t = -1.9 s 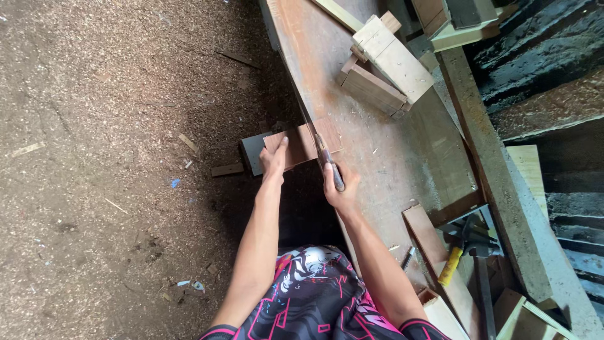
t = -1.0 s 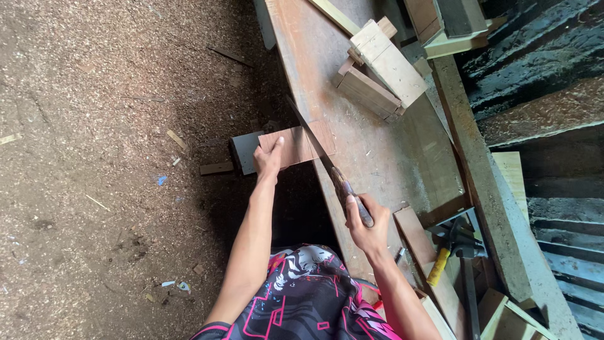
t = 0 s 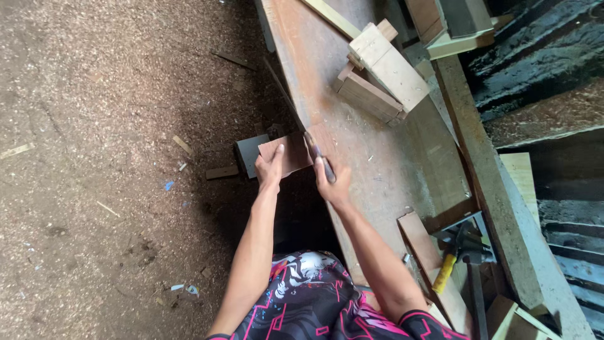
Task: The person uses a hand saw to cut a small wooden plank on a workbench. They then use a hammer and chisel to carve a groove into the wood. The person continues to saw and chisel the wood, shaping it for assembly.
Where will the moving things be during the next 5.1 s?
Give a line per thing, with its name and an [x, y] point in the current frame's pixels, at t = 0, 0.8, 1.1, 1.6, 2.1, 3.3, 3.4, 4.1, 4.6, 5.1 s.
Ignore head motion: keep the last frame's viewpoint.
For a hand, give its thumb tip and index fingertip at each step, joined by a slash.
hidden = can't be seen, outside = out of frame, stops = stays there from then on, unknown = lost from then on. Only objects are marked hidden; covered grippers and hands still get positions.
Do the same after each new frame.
hand saw with wooden handle: [301, 127] [321, 161] [327, 169] [321, 151] [303, 126] [333, 180] [333, 177] [302, 123] [312, 143] [339, 179]
right hand: [318, 159]/[318, 162] [341, 196]/[338, 202] [346, 202]/[345, 209] [334, 159]/[339, 174] [319, 161]/[318, 165] [361, 218]/[357, 231] [361, 216]/[358, 229] [313, 136]/[315, 143] [327, 173]/[326, 178] [367, 219]/[363, 231]

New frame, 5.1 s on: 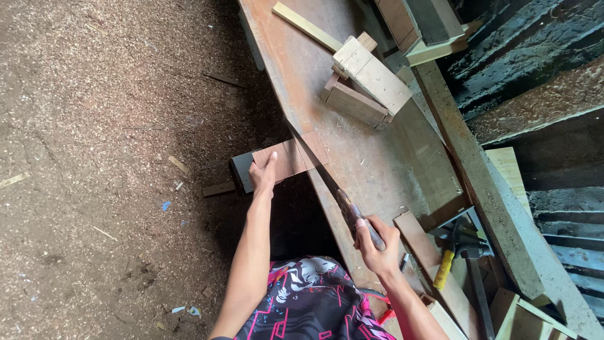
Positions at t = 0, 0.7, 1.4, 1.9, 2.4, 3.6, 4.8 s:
hand saw with wooden handle: [330, 184] [333, 182] [291, 132] [311, 162] [323, 179] [301, 152] [321, 180]
right hand: [360, 221]/[357, 233] [364, 211]/[361, 224] [308, 162]/[308, 170] [332, 193]/[329, 200] [343, 205]/[342, 216] [313, 182]/[313, 181] [354, 214]/[353, 230]

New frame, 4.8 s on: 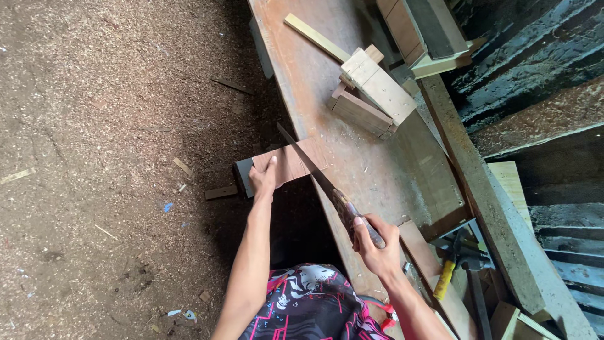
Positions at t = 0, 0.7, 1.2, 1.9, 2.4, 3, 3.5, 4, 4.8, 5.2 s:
hand saw with wooden handle: [325, 184] [330, 183] [325, 181] [317, 167] [298, 146] [300, 148] [298, 142] [303, 149] [329, 175] [333, 180]
small reddish wooden plank: [290, 162] [290, 164] [286, 155] [293, 168] [292, 172] [294, 175] [293, 172] stops
left hand: [275, 158]/[261, 160] [276, 156]/[267, 161] [273, 150]/[261, 160] [280, 160]/[268, 163] [281, 163]/[271, 165] [283, 165]/[271, 167] [280, 164]/[262, 166] [280, 165]/[272, 171] [281, 162]/[269, 165] [282, 162]/[268, 166]
right hand: [356, 219]/[355, 235] [356, 206]/[357, 224] [347, 207]/[347, 223] [322, 186]/[330, 186] [309, 145]/[325, 145] [310, 140]/[326, 140] [306, 130]/[320, 130] [314, 168]/[325, 161] [357, 211]/[373, 200] [367, 219]/[384, 207]

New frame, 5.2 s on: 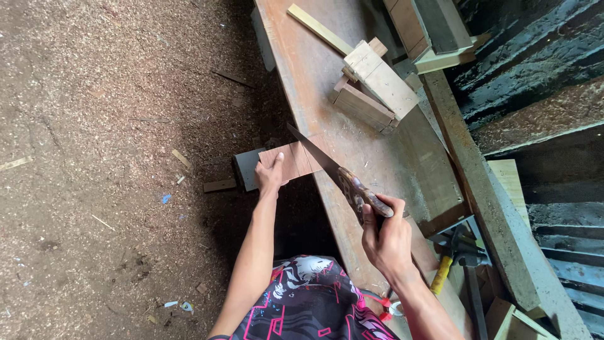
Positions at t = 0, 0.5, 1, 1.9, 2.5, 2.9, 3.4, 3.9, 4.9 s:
hand saw with wooden handle: [333, 170] [338, 171] [320, 132] [313, 150] [324, 173] [334, 158] [319, 134] [302, 134] [326, 156]
right hand: [366, 209]/[383, 197] [369, 203]/[387, 191] [338, 104]/[360, 105] [328, 174]/[341, 167] [348, 217]/[364, 207] [357, 174]/[375, 169] [324, 120]/[346, 122] [310, 133]/[324, 131] [347, 182]/[363, 174]

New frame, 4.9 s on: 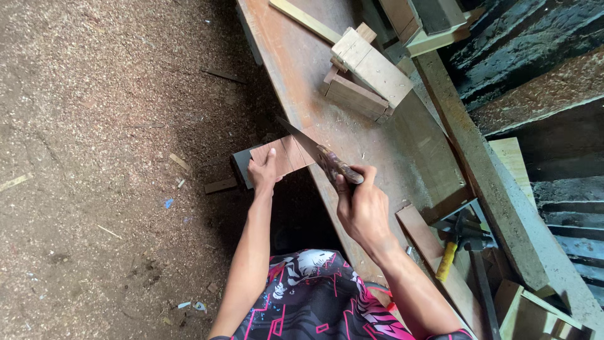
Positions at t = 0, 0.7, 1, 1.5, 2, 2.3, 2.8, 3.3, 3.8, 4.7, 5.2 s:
hand saw with wooden handle: [318, 154] [315, 135] [293, 127] [294, 128] [322, 150] [323, 159] [315, 140] [295, 133] [302, 122] [324, 158] [324, 163]
right hand: [341, 179]/[357, 170] [332, 133]/[355, 133] [302, 125]/[317, 124] [310, 162]/[321, 155] [351, 178]/[367, 169] [351, 185]/[369, 176] [332, 144]/[353, 142] [310, 162]/[322, 155] [320, 159]/[335, 152] [348, 187]/[366, 178] [349, 192]/[369, 183]

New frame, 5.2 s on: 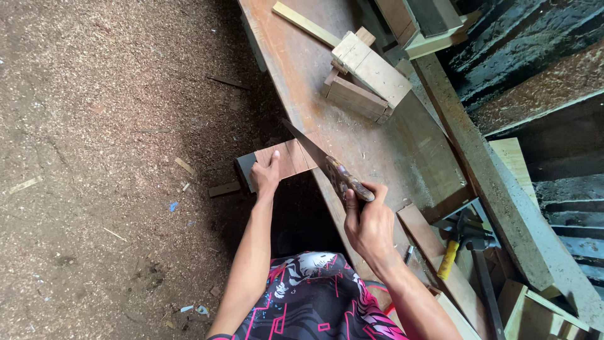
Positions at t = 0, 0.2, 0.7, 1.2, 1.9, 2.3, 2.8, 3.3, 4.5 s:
hand saw with wooden handle: [326, 163] [327, 164] [329, 172] [320, 157] [313, 145] [321, 138] [296, 130] [299, 137] [324, 162]
right hand: [350, 192]/[370, 183] [353, 197]/[372, 188] [353, 206]/[372, 196] [334, 173]/[355, 165] [326, 144]/[349, 143] [340, 128]/[365, 122] [299, 125]/[319, 119] [313, 170]/[321, 163] [352, 193]/[370, 185]

